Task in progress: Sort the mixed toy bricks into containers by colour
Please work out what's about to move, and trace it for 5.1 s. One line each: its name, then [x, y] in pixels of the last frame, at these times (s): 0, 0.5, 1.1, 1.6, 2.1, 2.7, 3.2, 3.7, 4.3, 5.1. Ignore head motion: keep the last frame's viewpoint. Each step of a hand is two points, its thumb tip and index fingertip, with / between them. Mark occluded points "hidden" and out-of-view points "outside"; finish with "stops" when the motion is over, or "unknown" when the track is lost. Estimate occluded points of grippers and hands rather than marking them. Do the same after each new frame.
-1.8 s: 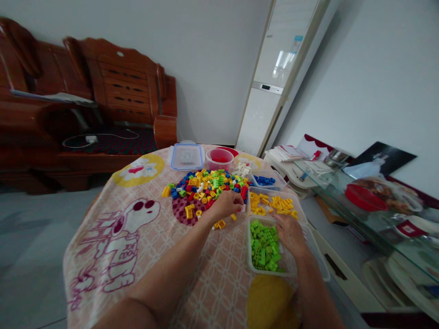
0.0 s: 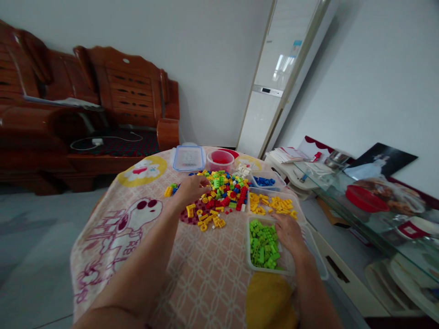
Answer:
yellow arch brick: [191, 210] [208, 210] [228, 210] hidden hidden hidden hidden hidden hidden hidden
left hand: [210, 189]/[209, 187] [201, 229]/[204, 208] [225, 219]/[229, 206] [237, 201]/[241, 197] [235, 197]/[240, 195] [215, 206]/[218, 204] [229, 198]/[232, 199] [250, 209]/[258, 201] [224, 207]/[229, 209] [226, 213]/[230, 213]

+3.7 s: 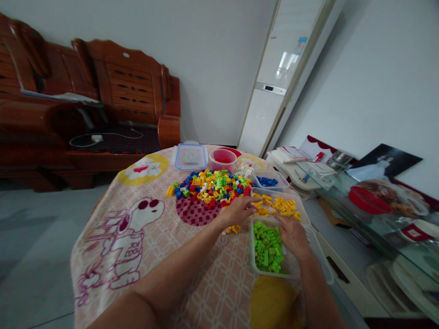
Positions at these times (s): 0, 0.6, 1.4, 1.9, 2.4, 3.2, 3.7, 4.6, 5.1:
left hand: [254, 210]/[261, 202] [227, 207]/[232, 209] [229, 214]/[233, 213] [232, 210]/[235, 210] [251, 210]/[259, 207] [225, 215]/[229, 216] [232, 210]/[237, 210] unknown

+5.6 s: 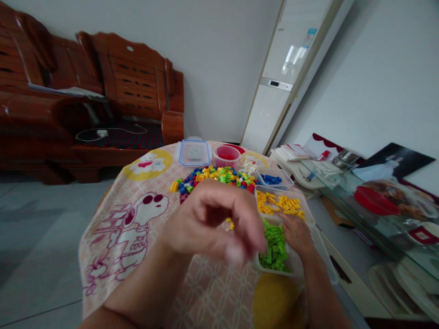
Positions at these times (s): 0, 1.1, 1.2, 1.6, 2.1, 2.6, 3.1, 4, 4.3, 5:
left hand: [237, 279]/[239, 258] [251, 207]/[253, 206] [256, 208]/[258, 206] [253, 204]/[260, 197] [244, 220]/[242, 216] [247, 208]/[248, 209] [259, 206]/[262, 201] [232, 212]/[235, 212] [247, 205]/[251, 204] [257, 209]/[262, 201]

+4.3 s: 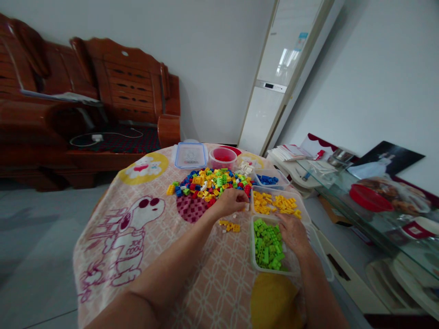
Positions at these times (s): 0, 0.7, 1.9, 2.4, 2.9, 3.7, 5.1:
left hand: [244, 206]/[248, 205] [254, 210]/[259, 202] [231, 205]/[235, 204] [255, 210]/[262, 203] [227, 223]/[231, 219] [249, 205]/[253, 203] [235, 228]/[238, 225]

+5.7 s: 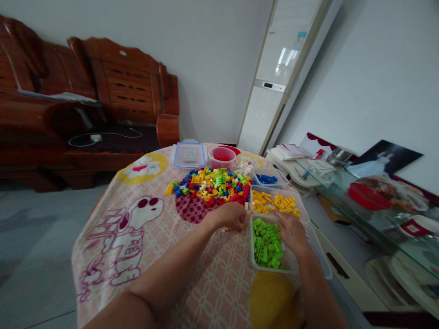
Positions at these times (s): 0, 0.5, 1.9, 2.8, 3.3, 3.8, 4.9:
yellow ring brick: [229, 226] [229, 226] [249, 206] hidden hidden hidden hidden
tiny yellow brick: hidden [227, 229] [227, 229] [241, 209] [248, 199] [253, 193] hidden
left hand: [239, 228]/[241, 225] [249, 207]/[255, 200] [247, 209]/[251, 207] [226, 230]/[230, 226] [248, 202]/[248, 201] [248, 201]/[256, 195] [249, 205]/[256, 197]
right hand: [281, 222]/[272, 213] [280, 222]/[272, 213] [281, 222]/[272, 213] [280, 222]/[273, 215] [268, 204]/[261, 193] [260, 205]/[254, 189] [265, 207]/[264, 196]

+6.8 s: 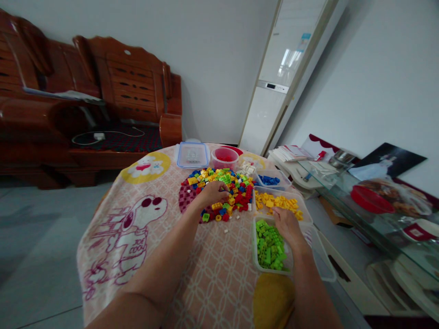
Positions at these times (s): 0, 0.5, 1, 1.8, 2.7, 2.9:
left hand: [226, 194]/[228, 193] [225, 205]/[224, 205] [225, 207]/[226, 206] [237, 208]/[240, 208] [214, 211]/[212, 212] [216, 206]/[212, 210]

